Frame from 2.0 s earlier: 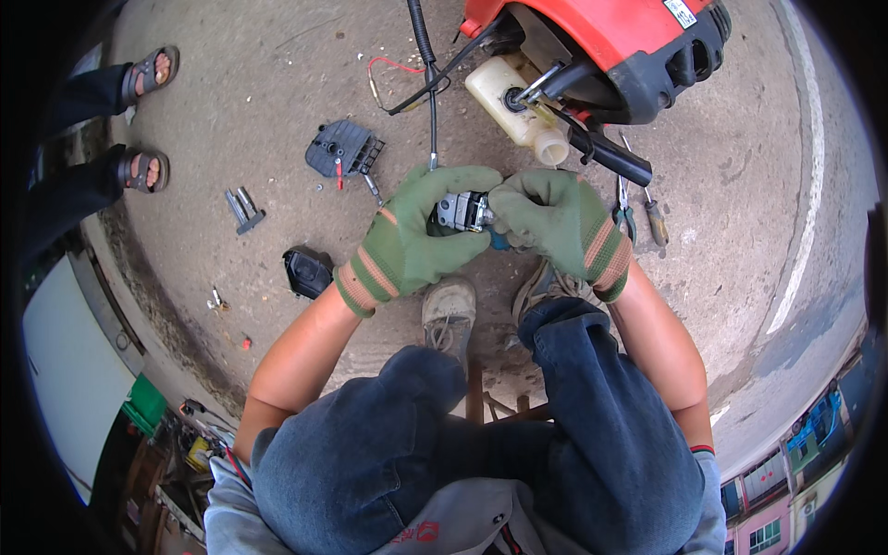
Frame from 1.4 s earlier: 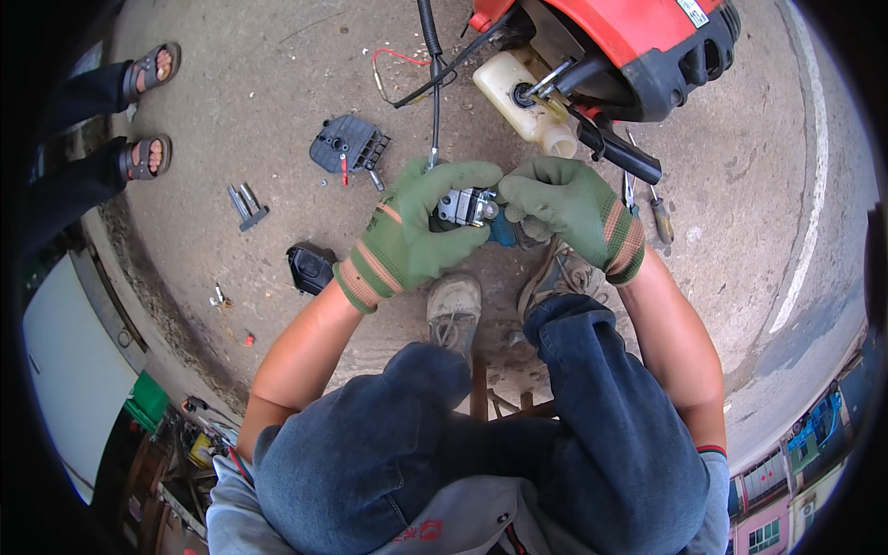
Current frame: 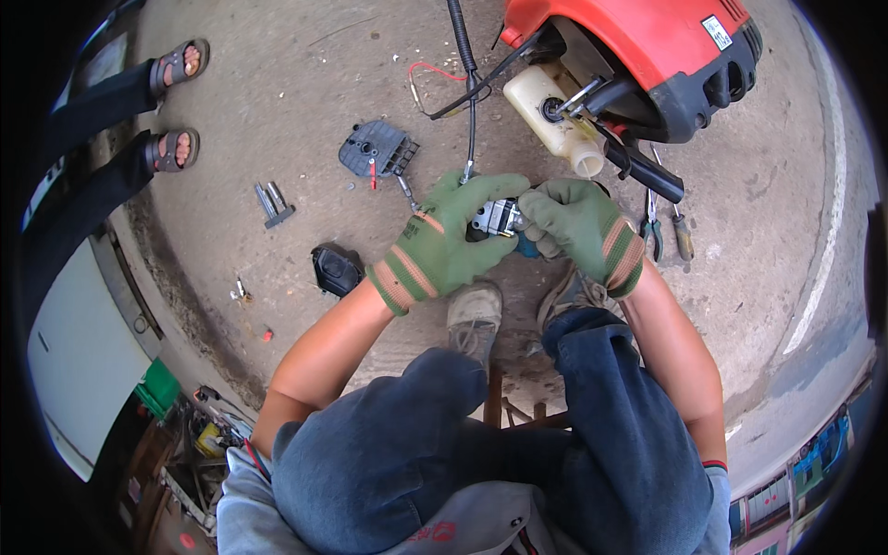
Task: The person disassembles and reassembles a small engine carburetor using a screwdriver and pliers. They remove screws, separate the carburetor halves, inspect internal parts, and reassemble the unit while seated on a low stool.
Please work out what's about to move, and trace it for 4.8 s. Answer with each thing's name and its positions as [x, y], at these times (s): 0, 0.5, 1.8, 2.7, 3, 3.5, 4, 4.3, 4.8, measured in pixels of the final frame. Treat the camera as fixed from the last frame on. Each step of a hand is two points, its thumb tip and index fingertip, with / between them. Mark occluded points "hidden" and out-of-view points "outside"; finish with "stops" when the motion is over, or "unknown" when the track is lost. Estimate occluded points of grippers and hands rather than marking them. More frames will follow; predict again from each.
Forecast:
small metal carburetor body: [495, 218] [496, 216] [495, 216] [496, 220] [496, 219] [499, 217] [498, 215] [495, 211] [494, 198]
right hand: [519, 198]/[520, 221] [521, 195]/[521, 216] [524, 239]/[534, 225] [520, 217]/[532, 207] [522, 219]/[532, 210] [523, 219]/[539, 215] [531, 221]/[537, 216] [553, 236]/[542, 203] [554, 236]/[527, 200]

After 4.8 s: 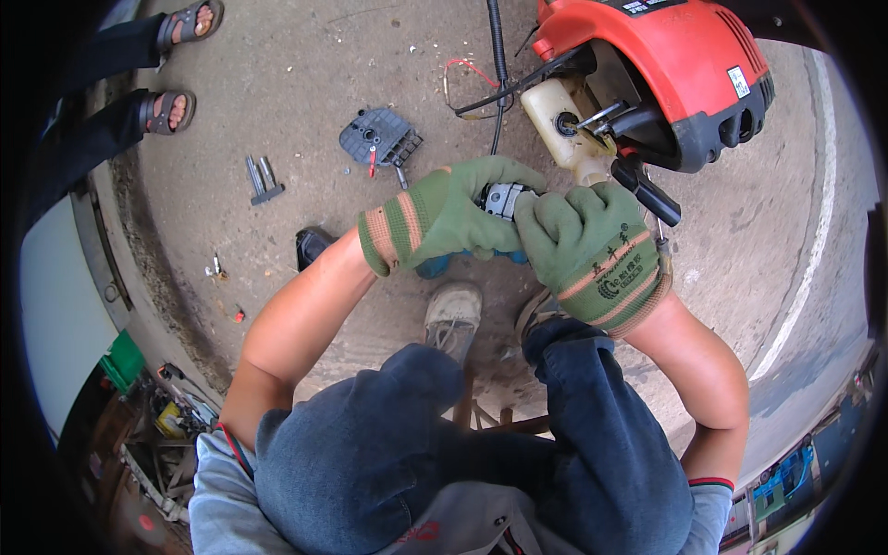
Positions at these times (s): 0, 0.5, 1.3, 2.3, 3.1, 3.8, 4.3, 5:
small metal carburetor body: [502, 200] [504, 201] [507, 216] [504, 219] [511, 218] [508, 217] stops
left hand: [524, 242]/[537, 191] [521, 248]/[543, 191] [534, 258]/[554, 190] [528, 259]/[551, 197] [522, 256]/[553, 199] [521, 246]/[550, 194] [527, 253]/[552, 199] [532, 252]/[553, 196]
right hand: [555, 245]/[535, 207] [552, 239]/[548, 215] [526, 239]/[530, 217] [522, 230]/[532, 237] [538, 222]/[538, 243] [528, 226]/[542, 242] [524, 233]/[537, 243] [537, 231]/[548, 245]

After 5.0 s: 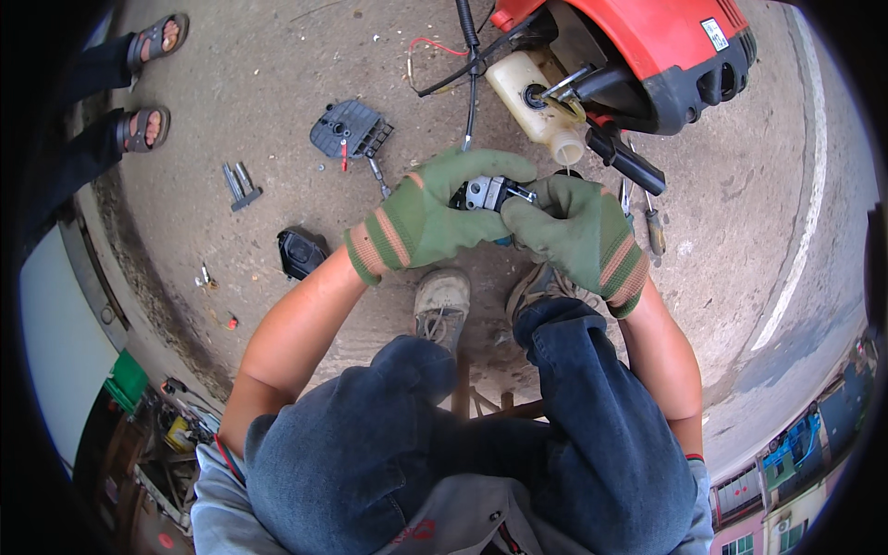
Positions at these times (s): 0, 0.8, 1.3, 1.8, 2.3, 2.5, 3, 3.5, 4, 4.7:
small metal carburetor body: [481, 193] [481, 200] [476, 184] [499, 175] [492, 173] [487, 168] [477, 157] [477, 152] [478, 150] [489, 149]
metal carburetor cover plate with long screws: [519, 193] [519, 201] [536, 199] [546, 203] [522, 193] [512, 186] [496, 173] [493, 166] [497, 164] [507, 161]
left hand: [508, 234]/[526, 174] [501, 242]/[528, 183] [485, 219]/[501, 159] [491, 213]/[511, 147] [480, 202]/[500, 148] [475, 195]/[493, 145] [459, 166]/[480, 136] [458, 150]/[474, 133] [452, 147]/[470, 129] [460, 155]/[477, 132]
right hand: [511, 212]/[526, 226] [512, 220]/[530, 233] [535, 210]/[538, 223] [547, 215]/[530, 188] [521, 203]/[512, 185] [507, 199]/[501, 190] [480, 187]/[491, 183] [482, 182]/[490, 176] [484, 181]/[493, 169] [492, 176]/[504, 164]

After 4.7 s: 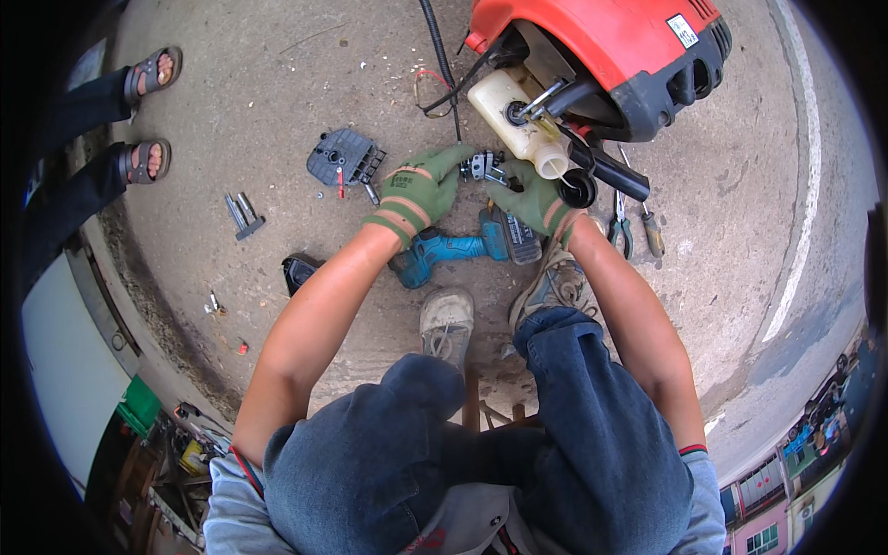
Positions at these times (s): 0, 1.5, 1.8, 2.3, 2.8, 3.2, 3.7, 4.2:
metal carburetor cover plate with long screws: [501, 176] [591, 251] [764, 343] [648, 471] [685, 497] [685, 466] [691, 430] [694, 413]
left hand: [454, 174]/[469, 151] [365, 225]/[393, 201] [555, 503]/[595, 401] [638, 493]/[651, 432] [693, 488]/[678, 453] [701, 471]/[692, 414] [687, 407]/[707, 401] [702, 388]/[724, 364]
right hand: [487, 193]/[498, 180] [579, 266]/[587, 243] [742, 385]/[752, 325] [622, 500]/[665, 454] [657, 512]/[696, 507] [670, 480]/[702, 452] [692, 445]/[711, 423] [713, 429]/[742, 399]

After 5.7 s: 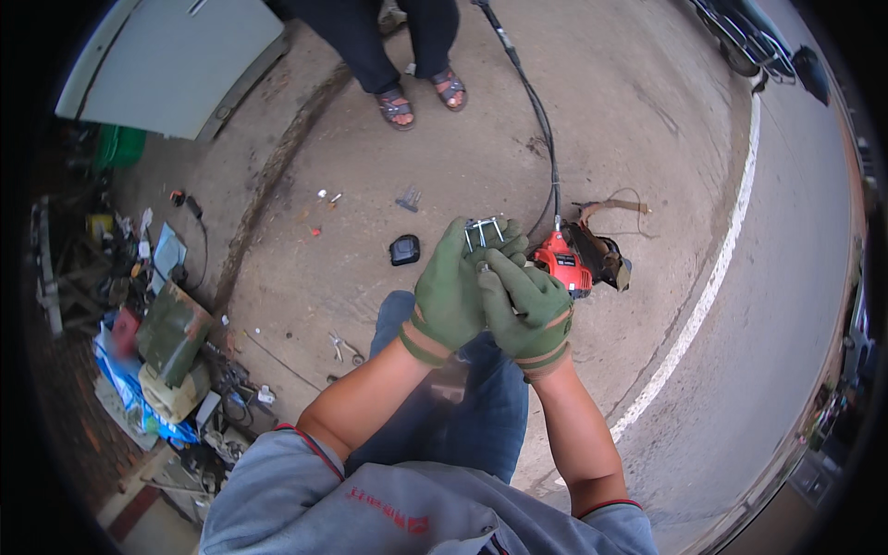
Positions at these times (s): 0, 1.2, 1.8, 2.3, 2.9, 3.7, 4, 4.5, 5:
metal carburetor cover plate with long screws: [483, 233] [46, 271] hidden hidden hidden hidden hidden hidden hidden
left hand: [451, 224]/[502, 223] [44, 284]/[48, 265] unknown
right hand: [487, 282]/[493, 258] [68, 185]/[73, 189] unknown

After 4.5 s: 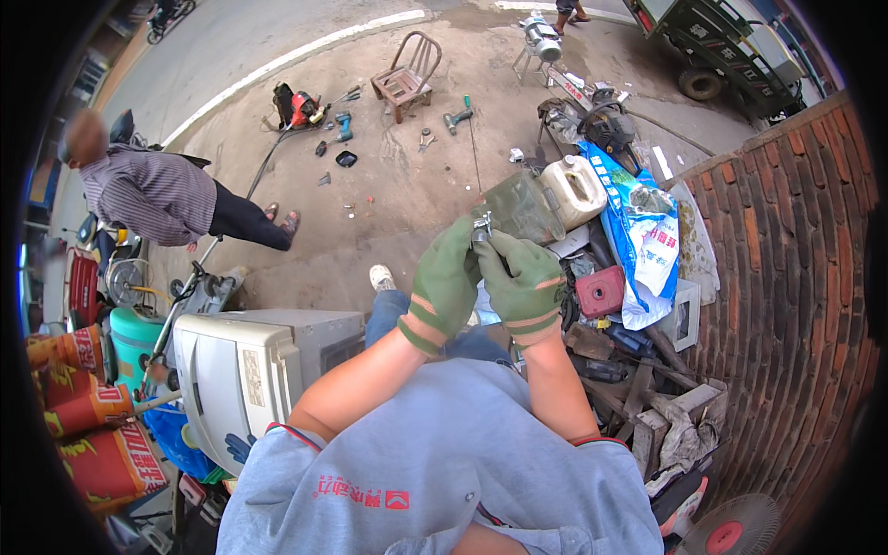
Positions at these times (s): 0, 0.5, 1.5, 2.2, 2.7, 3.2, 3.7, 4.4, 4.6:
metal carburetor cover plate with long screws: [483, 225] [365, 111] [362, 52] [356, 50] [323, 39] [319, 39] [324, 60] [338, 86] [346, 97]
clear primer bulb: [480, 236] [364, 115] hidden [358, 48] [322, 38] hidden hidden hidden hidden
left hand: [452, 224]/[481, 225] [349, 114]/[369, 115] [349, 50]/[367, 61] [355, 64]/[356, 53] [314, 40]/[327, 39] [315, 43]/[324, 43] [324, 66]/[330, 65] [336, 107]/[338, 110] [337, 127]/[329, 131]
right hand: [486, 250]/[490, 240] [362, 123]/[366, 114] [367, 59]/[361, 42] [358, 51]/[353, 37] [321, 35]/[314, 22] [319, 36]/[311, 35] [323, 57]/[315, 56] [339, 85]/[335, 86] [347, 96]/[344, 97]

